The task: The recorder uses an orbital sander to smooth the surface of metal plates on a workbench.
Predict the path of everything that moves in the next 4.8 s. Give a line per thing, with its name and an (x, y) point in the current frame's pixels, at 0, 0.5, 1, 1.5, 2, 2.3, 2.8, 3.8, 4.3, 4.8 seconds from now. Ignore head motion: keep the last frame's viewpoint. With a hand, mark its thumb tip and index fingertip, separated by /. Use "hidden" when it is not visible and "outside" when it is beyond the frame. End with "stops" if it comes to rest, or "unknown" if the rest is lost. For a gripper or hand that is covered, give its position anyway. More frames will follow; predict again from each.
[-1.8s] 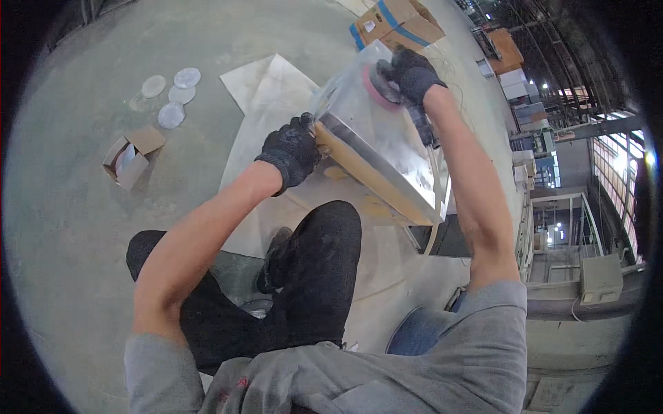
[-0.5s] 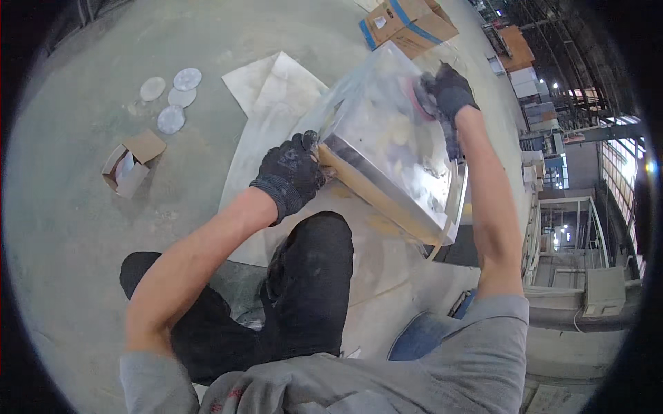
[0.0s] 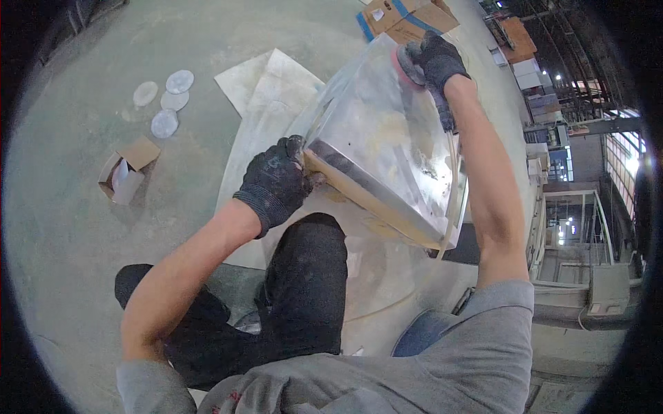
orbital sander with pink pad: (412, 64) (406, 58) (412, 74) (424, 70) (396, 44) (408, 45) (415, 73) (443, 92) (429, 82) (424, 90)
left hand: (314, 175)/(298, 150) (306, 176)/(294, 151) (311, 177)/(299, 149) (310, 180)/(298, 153) (307, 180)/(297, 154) (306, 179)/(296, 153) (305, 175)/(294, 150) (308, 177)/(294, 151) (299, 173)/(289, 148) (300, 174)/(285, 145)
right hand: (409, 49)/(420, 43) (400, 43)/(413, 38) (409, 59)/(422, 55) (416, 52)/(423, 47) (397, 41)/(405, 42) (397, 42)/(408, 45) (415, 63)/(428, 59) (435, 81)/(450, 77) (426, 67)/(436, 60) (428, 73)/(440, 73)

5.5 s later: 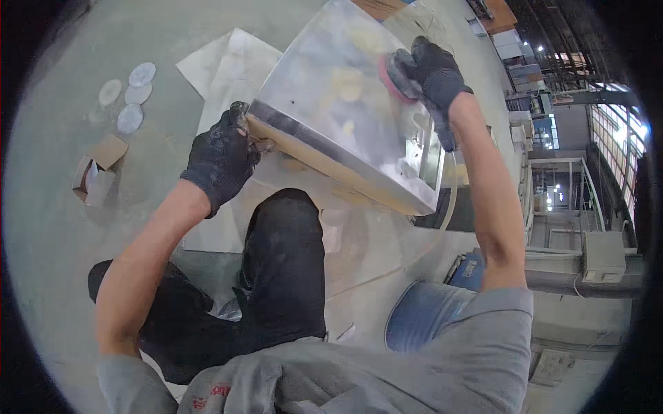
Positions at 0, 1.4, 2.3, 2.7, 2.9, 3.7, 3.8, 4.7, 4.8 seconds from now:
orbital sander with pink pad: (404, 75) (363, 86) (353, 67) (352, 65) (391, 94) (373, 77) (379, 76) (356, 116) (367, 123)
left hand: (262, 145)/(242, 119) (373, 79)/(393, 69) (410, 51)/(416, 49) (423, 51)/(419, 50) (424, 69)/(424, 61) (429, 123)/(435, 115) (430, 126)/(437, 116) (249, 65)/(256, 62) (251, 78)/(262, 89)
right hand: (406, 58)/(420, 59) (356, 74)/(362, 61) (344, 45)/(342, 30) (340, 32)/(340, 15) (373, 49)/(374, 33) (368, 53)/(368, 38) (372, 61)/(373, 46) (363, 98)/(380, 83) (371, 108)/(389, 92)

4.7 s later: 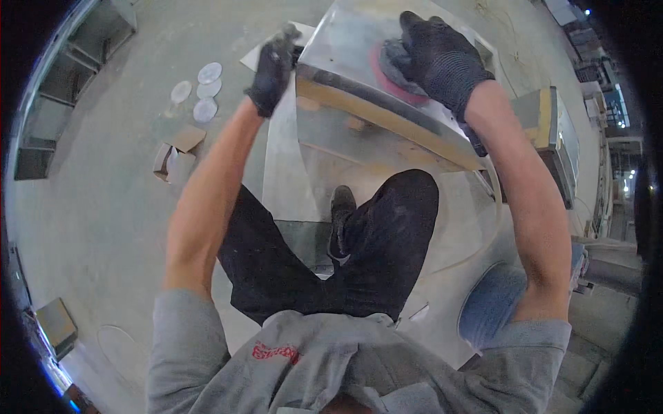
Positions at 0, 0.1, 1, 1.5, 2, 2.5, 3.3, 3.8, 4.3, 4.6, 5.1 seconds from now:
orbital sander with pink pad: (404, 69) (414, 74) (446, 35) (432, 28) (437, 34) (456, 42) (479, 60) (465, 49) (480, 51) (455, 83) (472, 32)
left hand: (300, 40)/(307, 39) (305, 52)/(319, 61) (326, 69)/(330, 58) (324, 68)/(325, 55) (318, 64)/(321, 51) (318, 68)/(319, 49) (313, 67)/(316, 50) (329, 36)/(315, 15) (351, 22)/(320, 22) (336, 22)/(311, 26) (341, 29)/(318, 33)
right hand: (405, 52)/(418, 37) (414, 59)/(428, 43) (438, 16)/(452, 14) (421, 10)/(434, 6) (425, 15)/(440, 13) (445, 22)/(459, 21) (473, 42)/(486, 43) (460, 34)/(469, 33) (474, 34)/(479, 35) (458, 66)/(465, 54) (471, 22)/(477, 20)

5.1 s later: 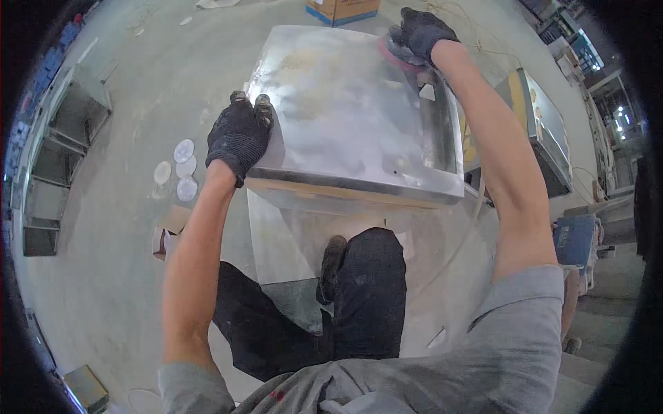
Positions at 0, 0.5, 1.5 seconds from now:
orbital sander with pink pad: (405, 47) (389, 65) (409, 41)
right hand: (399, 36)/(407, 30) (386, 42)/(397, 36) (391, 23)/(405, 19)

